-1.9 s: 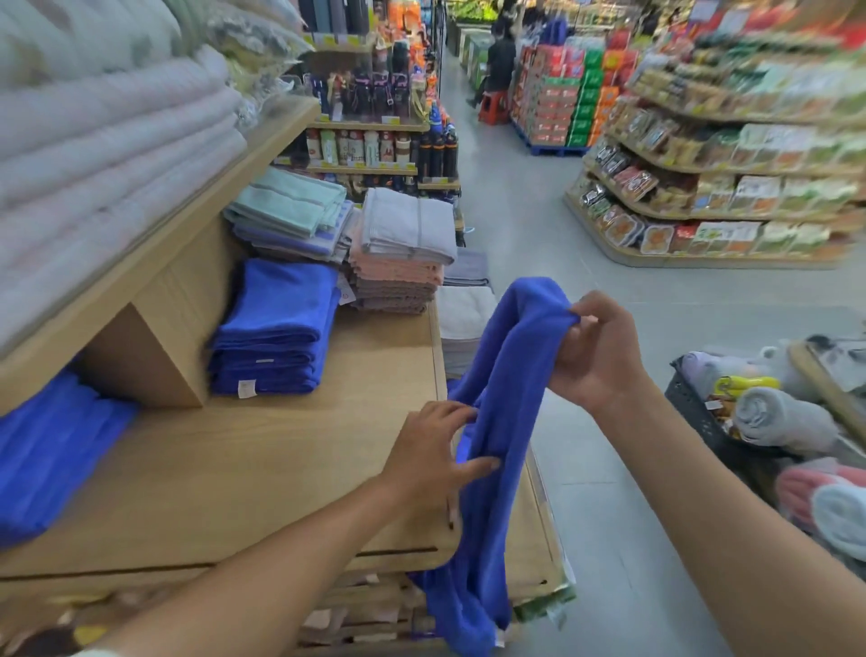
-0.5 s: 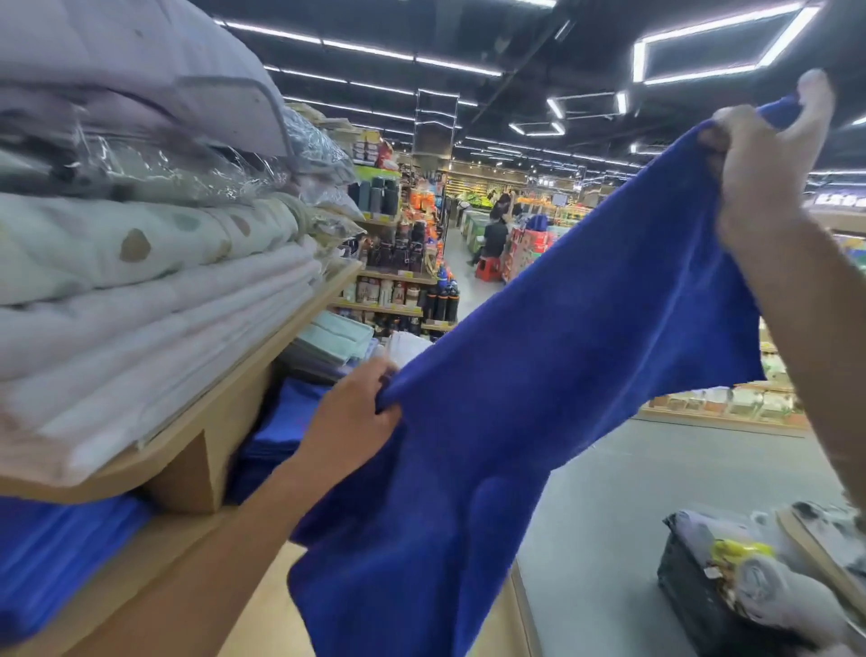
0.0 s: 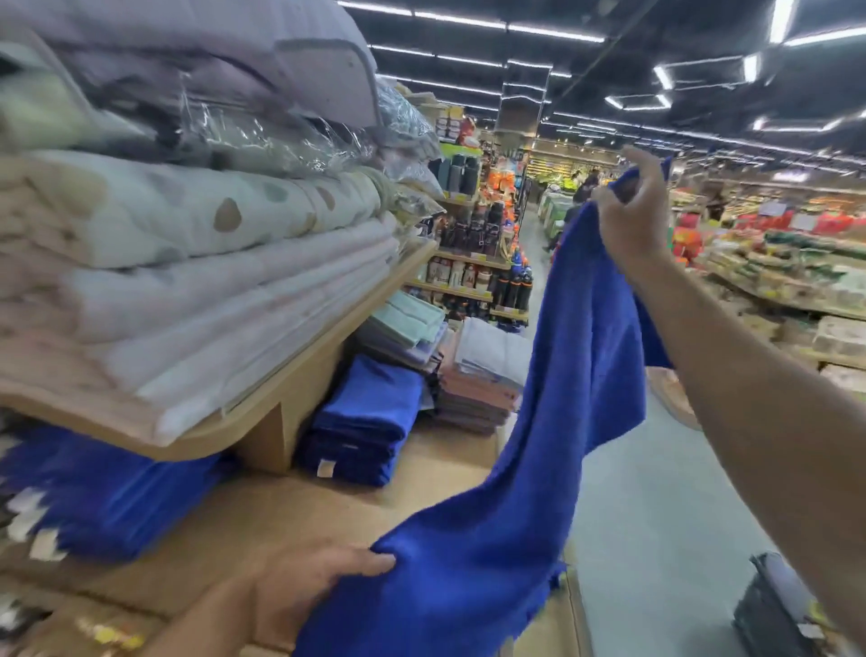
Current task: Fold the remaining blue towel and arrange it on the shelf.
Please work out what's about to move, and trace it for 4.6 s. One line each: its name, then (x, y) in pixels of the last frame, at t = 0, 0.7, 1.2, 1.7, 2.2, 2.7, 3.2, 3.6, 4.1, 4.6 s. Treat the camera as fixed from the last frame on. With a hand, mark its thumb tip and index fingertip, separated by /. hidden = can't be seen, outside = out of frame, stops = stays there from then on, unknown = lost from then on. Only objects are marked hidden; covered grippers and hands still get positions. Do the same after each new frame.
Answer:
blue towel with white tag: (541, 461) (435, 526) (430, 530) (430, 527) (471, 514) (481, 535) (451, 520) (432, 434) (426, 384) (449, 399)
left hand: (386, 564)/(405, 567) (369, 558)/(415, 576) (384, 394)/(384, 395) (401, 372)/(399, 385) (479, 352)/(471, 363) (533, 365)/(541, 386) (516, 324)/(533, 333) (486, 222)/(506, 226) (407, 149)/(414, 153) (363, 182)/(377, 183)
right hand: (603, 194)/(618, 161) outside/(399, 628) (476, 556)/(456, 554) (485, 568)/(473, 563) (520, 426)/(496, 422) (535, 377)/(533, 374) (516, 397)/(507, 411) (480, 438)/(468, 438) (553, 427)/(550, 422) (631, 391)/(642, 379)

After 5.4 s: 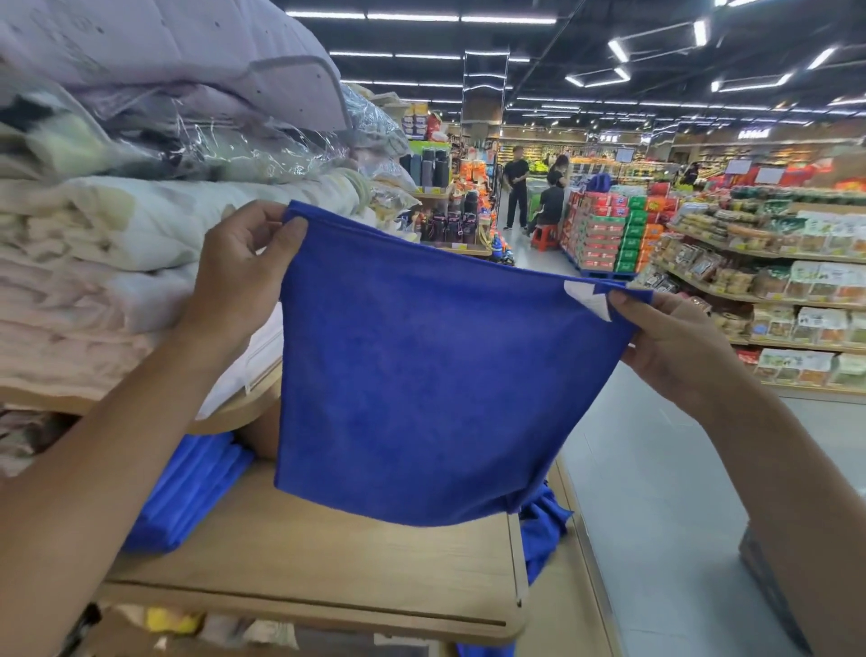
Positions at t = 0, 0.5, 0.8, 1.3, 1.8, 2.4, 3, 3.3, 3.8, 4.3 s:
blue towel with white tag: (433, 379) (376, 544) (360, 633) (374, 561) (374, 561) (372, 569) (372, 565) (371, 564) (373, 559) (373, 554)
left hand: (300, 214)/(310, 216) (170, 415)/(192, 396) (226, 494)/(230, 494) (286, 476)/(292, 461) outside outside outside outside (225, 647)/(227, 627) (333, 593)/(322, 558)
right hand: (612, 296)/(593, 294) (576, 426)/(557, 428) (505, 501)/(503, 507) (469, 475)/(477, 456) outside outside outside outside (499, 653)/outside (422, 628)/(447, 573)

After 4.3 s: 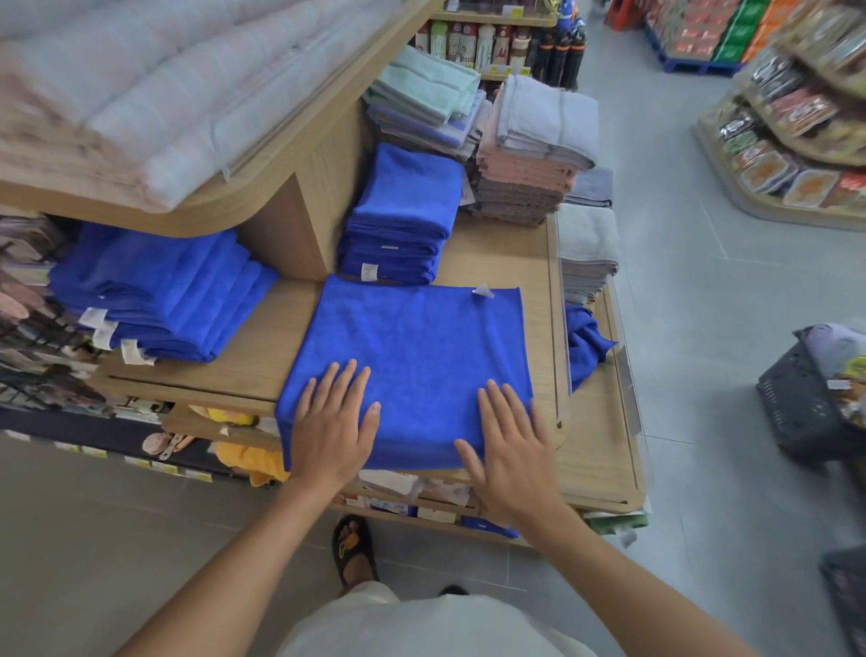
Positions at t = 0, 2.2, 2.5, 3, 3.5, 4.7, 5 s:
blue towel with white tag: (410, 373) (412, 317) (409, 352) (410, 355) (417, 355) (349, 348) (342, 347)
left hand: (372, 405)/(359, 374) (277, 239)/(275, 233) (268, 378)/(292, 369) (402, 350)/(398, 312) (408, 354)/(401, 315) (297, 342)/(282, 293) (332, 311)/(349, 297)
right hand: (460, 439)/(487, 394) (539, 255)/(541, 253) (525, 408)/(525, 400) (505, 347)/(525, 351) (484, 335)/(508, 346) (367, 330)/(407, 330) (339, 393)/(344, 380)

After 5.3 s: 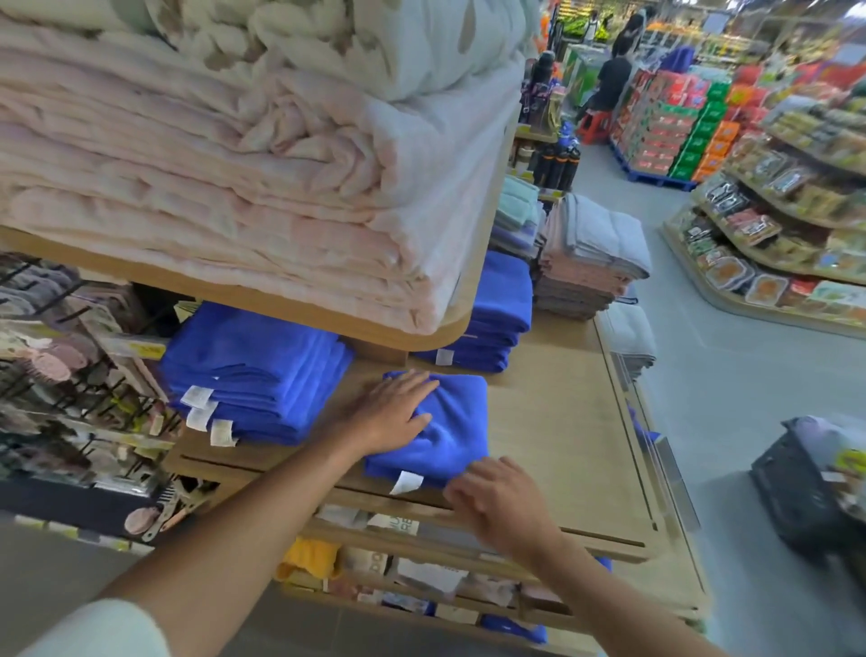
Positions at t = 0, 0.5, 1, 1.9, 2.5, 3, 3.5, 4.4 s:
blue towel with white tag: (436, 429) (431, 438) (427, 434) (438, 426) (514, 271) (500, 275) stops
blue towel with white tag: (641, 433) (641, 433) (641, 433) (641, 433) (641, 433) (641, 433) (641, 433) (682, 441)
left hand: (427, 411)/(431, 376) (389, 456)/(377, 460) (374, 457)/(368, 470) (420, 418)/(389, 365) (485, 278)/(485, 279) (454, 315)/(441, 295) (597, 422)/(588, 397) (634, 441)/(630, 419)
right hand: (452, 493)/(456, 499) (422, 378)/(420, 378) (412, 368)/(415, 376) (441, 409)/(449, 399) (533, 250)/(532, 249) (569, 289)/(570, 284) (610, 450)/(625, 417) (734, 398)/(730, 400)

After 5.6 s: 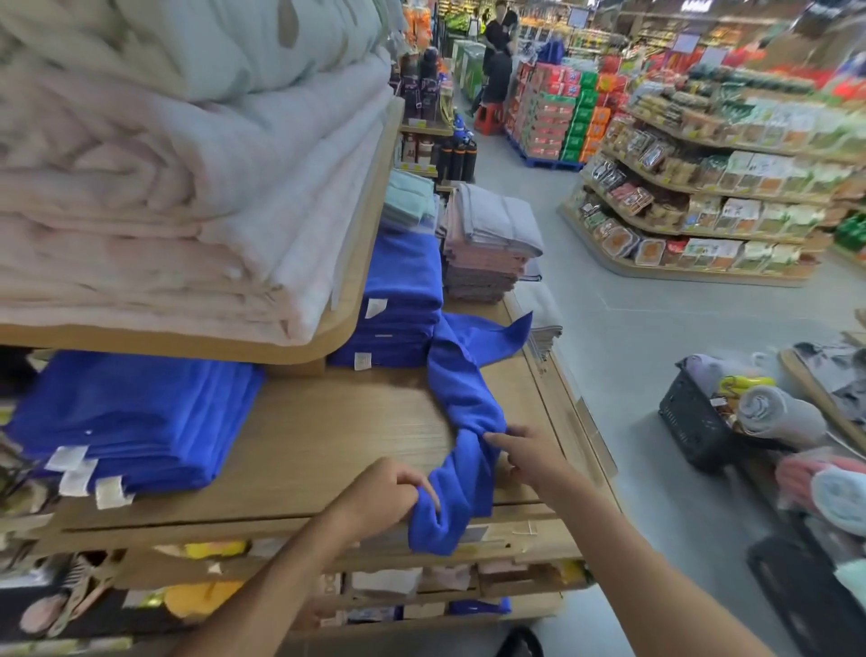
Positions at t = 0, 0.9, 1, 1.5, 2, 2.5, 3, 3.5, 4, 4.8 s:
blue towel with white tag: (467, 413) (410, 420) (409, 435) (438, 445) (439, 445) (443, 432) (445, 442) (452, 441) (449, 448) (435, 451)
left hand: (406, 498)/(436, 503) (382, 408)/(411, 406) (384, 401)/(411, 400) (329, 395)/(328, 389) (403, 550)/(421, 510) (405, 486)/(407, 479) (415, 396)/(419, 406) (449, 359)/(450, 367) (451, 447)/(467, 443) (462, 375)/(479, 377)
right hand: (485, 440)/(491, 443) (420, 444)/(407, 452) (418, 429)/(402, 430) (516, 402)/(526, 409) (527, 441)/(527, 434) (446, 550)/(432, 502) (467, 444)/(481, 471) (465, 455)/(488, 484) (474, 469)/(492, 492) (483, 390)/(483, 390)

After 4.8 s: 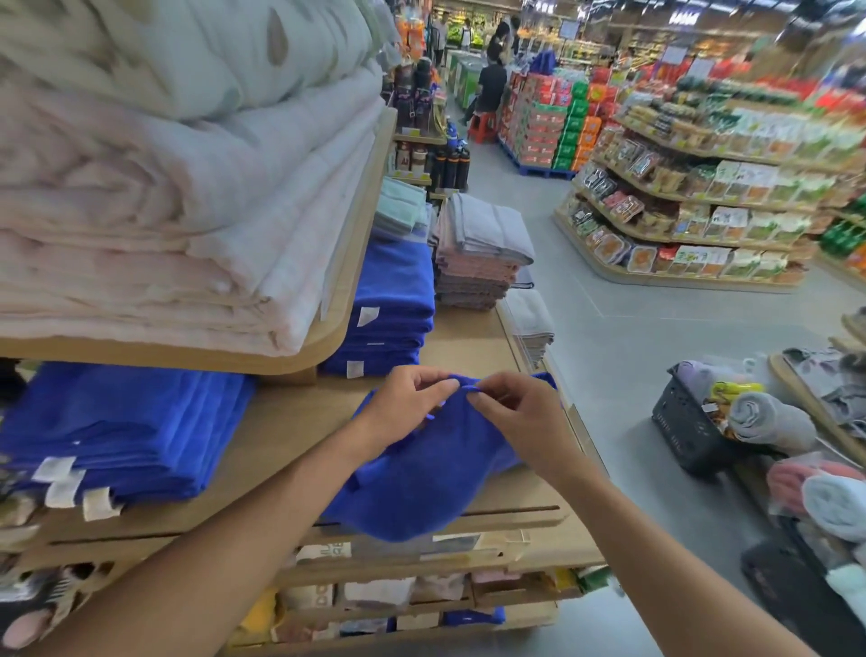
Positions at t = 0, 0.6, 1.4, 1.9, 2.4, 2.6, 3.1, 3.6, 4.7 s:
blue towel with white tag: (426, 458) (487, 396) (591, 356) (624, 442) (555, 564) (493, 630) (425, 459) (417, 419) (422, 458)
left hand: (453, 382)/(470, 384) (504, 257)/(522, 266) outside/(531, 25) (415, 290)/(416, 311) (298, 502)/(300, 496) (281, 515)/(300, 516) (273, 353)/(274, 352) (273, 346)/(282, 352) (349, 503)/(346, 463)
right hand: (474, 396)/(473, 397) (528, 312)/(529, 317) (711, 292)/(749, 338) (757, 289)/(770, 295) (722, 446)/(649, 432) (605, 469)/(597, 477) (540, 350)/(533, 354) (532, 343)/(528, 341) (546, 466)/(539, 440)

